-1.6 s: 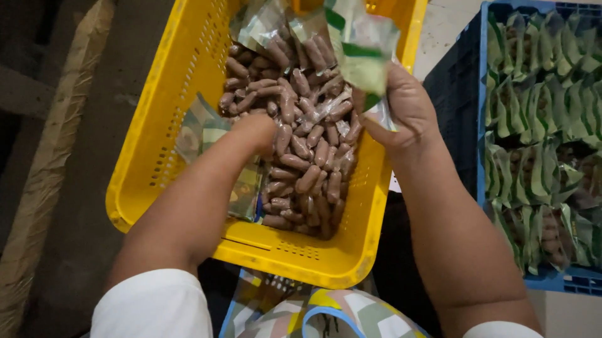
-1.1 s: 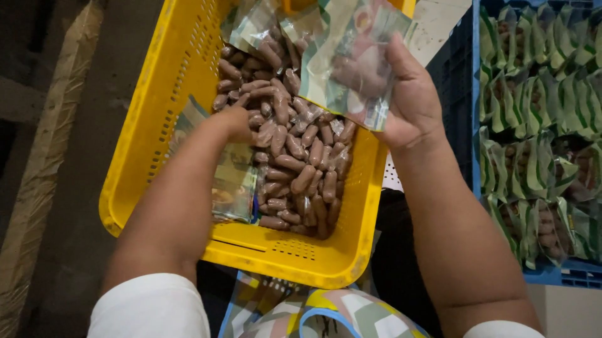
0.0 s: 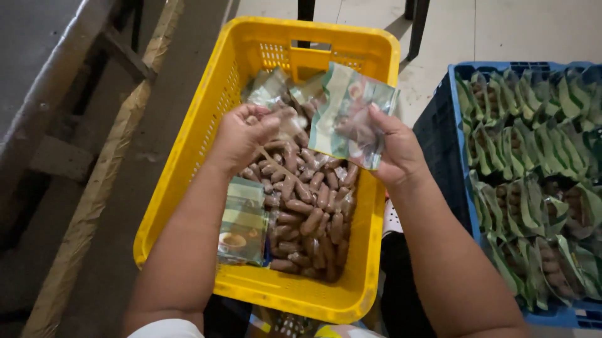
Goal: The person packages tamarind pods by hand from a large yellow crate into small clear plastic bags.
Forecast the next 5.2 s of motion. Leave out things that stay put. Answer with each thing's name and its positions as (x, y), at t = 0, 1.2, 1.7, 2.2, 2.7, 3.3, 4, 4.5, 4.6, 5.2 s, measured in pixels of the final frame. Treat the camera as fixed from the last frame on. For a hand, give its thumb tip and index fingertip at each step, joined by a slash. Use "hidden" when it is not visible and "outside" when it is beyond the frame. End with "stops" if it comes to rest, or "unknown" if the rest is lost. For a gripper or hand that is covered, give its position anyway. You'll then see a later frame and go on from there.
green and clear plastic pouch: (353, 115) (327, 143) (325, 146) (329, 153) (326, 156) (328, 156) (331, 148) (327, 148) (329, 147) (335, 149)
clear plastic casing with brown pods: (280, 130) (295, 155) (300, 164) (311, 167) (305, 166) (315, 167) (306, 158) (297, 170) (298, 165) (315, 136)
left hand: (282, 121)/(271, 113) (291, 160)/(297, 152) (296, 166)/(287, 167) (315, 168)/(304, 173) (309, 173)/(305, 157) (315, 163)/(305, 159) (316, 152)/(302, 152) (308, 141)/(289, 155) (315, 147)/(304, 142) (308, 146)/(310, 153)
right hand: (370, 102)/(353, 100) (337, 132)/(336, 129) (330, 132)/(332, 133) (335, 138)/(329, 146) (326, 141)/(329, 142) (333, 134)/(326, 147) (330, 134)/(334, 141) (331, 128)/(318, 138) (332, 127)/(318, 137) (326, 130)/(321, 140)

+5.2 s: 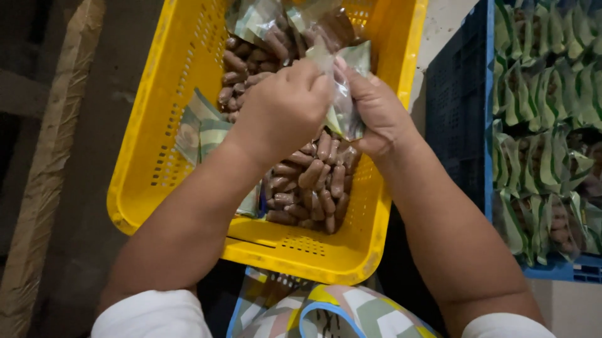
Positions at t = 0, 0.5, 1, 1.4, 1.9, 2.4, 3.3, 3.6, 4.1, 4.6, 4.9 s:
green and clear plastic pouch: (343, 89) (341, 87) (374, 67) (351, 59) (361, 58) (328, 88) (335, 88) (361, 63) (351, 67) (352, 61) (347, 67)
clear plastic casing with brown pods: (320, 70) (296, 108) (298, 152) (287, 123) (264, 64) (290, 90) (305, 76) (288, 82) (274, 65) (261, 49) (285, 81)
left hand: (310, 85)/(312, 94) (292, 74)/(268, 80) (321, 124)/(306, 133) (321, 136)/(306, 132) (275, 72)/(273, 49) (306, 91)/(304, 82) (323, 68)/(314, 76) (293, 48)/(275, 48) (305, 156)/(310, 130) (269, 52)/(282, 27) (294, 88)/(304, 62)
right hand: (334, 63)/(326, 77) (348, 62)/(330, 73) (388, 38)/(373, 40) (372, 43)/(355, 46) (417, 16)/(367, 44) (351, 56)/(323, 70) (342, 64)/(330, 74) (397, 36)/(357, 37) (408, 40)/(355, 47) (435, 22)/(353, 27) (432, 7)/(343, 24)

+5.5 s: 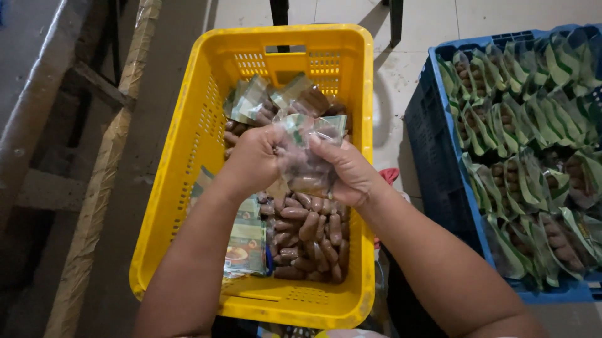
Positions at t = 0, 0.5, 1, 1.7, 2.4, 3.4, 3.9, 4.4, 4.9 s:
green and clear plastic pouch: (310, 152) (315, 147) (325, 131) (341, 117) (354, 106) (319, 136) (310, 141) (316, 152) (310, 151)
clear plastic casing with brown pods: (280, 169) (283, 158) (300, 148) (307, 124) hidden (276, 148) (280, 155) (290, 156) (282, 149)
left hand: (301, 157)/(301, 156) (301, 141)/(294, 132) (307, 131)/(304, 137) (309, 107)/(295, 104) (328, 172)/(324, 163) (288, 142)/(289, 121) (295, 141)/(281, 145) (302, 133)/(291, 140) (299, 138)/(290, 135)
right hand: (313, 138)/(310, 138) (324, 124)/(309, 133) (333, 110)/(320, 113) (344, 102)/(336, 102) (381, 84)/(367, 78) (337, 100)/(313, 115) (306, 124)/(303, 132) (323, 119)/(304, 137) (321, 120)/(302, 134)

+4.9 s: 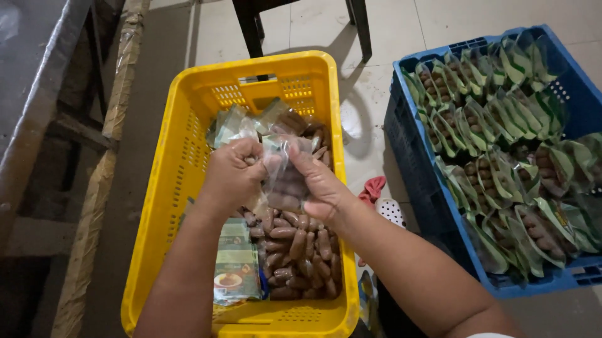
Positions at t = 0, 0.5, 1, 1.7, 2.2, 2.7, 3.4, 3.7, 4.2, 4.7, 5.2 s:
green and clear plastic pouch: (286, 172) (268, 187) (276, 242) (284, 269) (238, 286) (231, 280) (235, 272) (240, 275) (231, 293) (245, 284) (226, 310)
clear plastic casing with brown pods: (259, 174) (232, 175) (243, 224) (228, 237) (242, 241) (243, 231) outside outside hidden hidden hidden
left hand: (274, 162)/(265, 159) (240, 153)/(235, 143) (267, 212)/(250, 198) (231, 219)/(236, 212) (248, 216)/(239, 198) (239, 204)/(238, 192) outside/(74, 320) outside outside (266, 251)/(249, 217) (283, 185)/(246, 172)
right hand: (292, 142)/(277, 157) (290, 146)/(283, 157) (275, 166)/(279, 161) (284, 160)/(283, 170) (269, 176)/(261, 179) (260, 195)/(261, 184) (278, 185)/(276, 177) (289, 184)/(284, 171) (289, 170)/(279, 172) (287, 169)/(280, 179) (300, 153)/(275, 164)

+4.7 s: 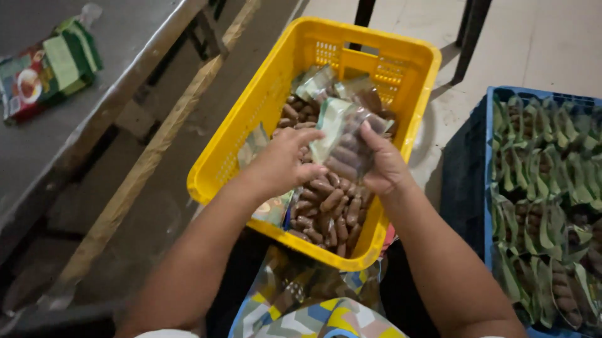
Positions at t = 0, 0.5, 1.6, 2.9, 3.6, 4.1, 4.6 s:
green and clear plastic pouch: (348, 139) (361, 115) (369, 88) (354, 87) stops
green and clear plastic pouch: (275, 205) (275, 205) (275, 205) (270, 179) (337, 115) (359, 109) (381, 106)
left hand: (321, 174)/(319, 143) (364, 123)/(332, 107) (357, 78)/(346, 78) (281, 152)/(281, 153) (346, 108)/(341, 120) (357, 119)/(345, 118) (341, 162)/(337, 163)
right hand: (364, 121)/(351, 130) (387, 107)/(358, 111) (451, 87)/(445, 89) (394, 97)/(392, 95) (336, 132)/(330, 122) (358, 115)/(357, 123) (391, 101)/(388, 98)

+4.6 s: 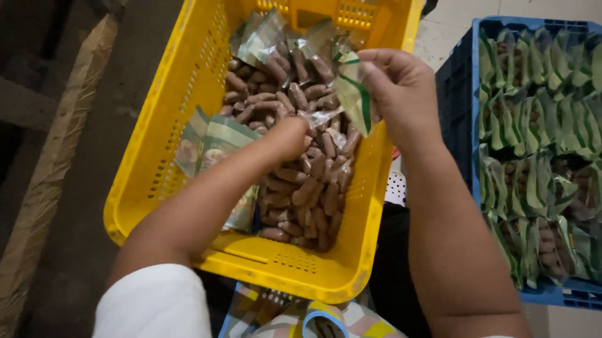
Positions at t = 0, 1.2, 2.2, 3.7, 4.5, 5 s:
green and clear plastic pouch: (356, 92) (334, 97) (335, 113) (345, 67) (331, 44) (316, 79)
string of plastic-wrapped brown pods: (320, 120) (317, 115) (318, 108) (318, 110) (313, 99) (312, 107)
left hand: (308, 139)/(304, 139) (315, 110)/(313, 90) (316, 108)/(316, 92) (309, 102)/(305, 100) (313, 95)/(300, 85) (305, 79)/(297, 97)
right hand: (364, 67)/(360, 62) (341, 77)/(332, 63) (338, 86)/(334, 75) (333, 60)/(337, 77) (335, 74)/(336, 65) (325, 80)/(329, 88)

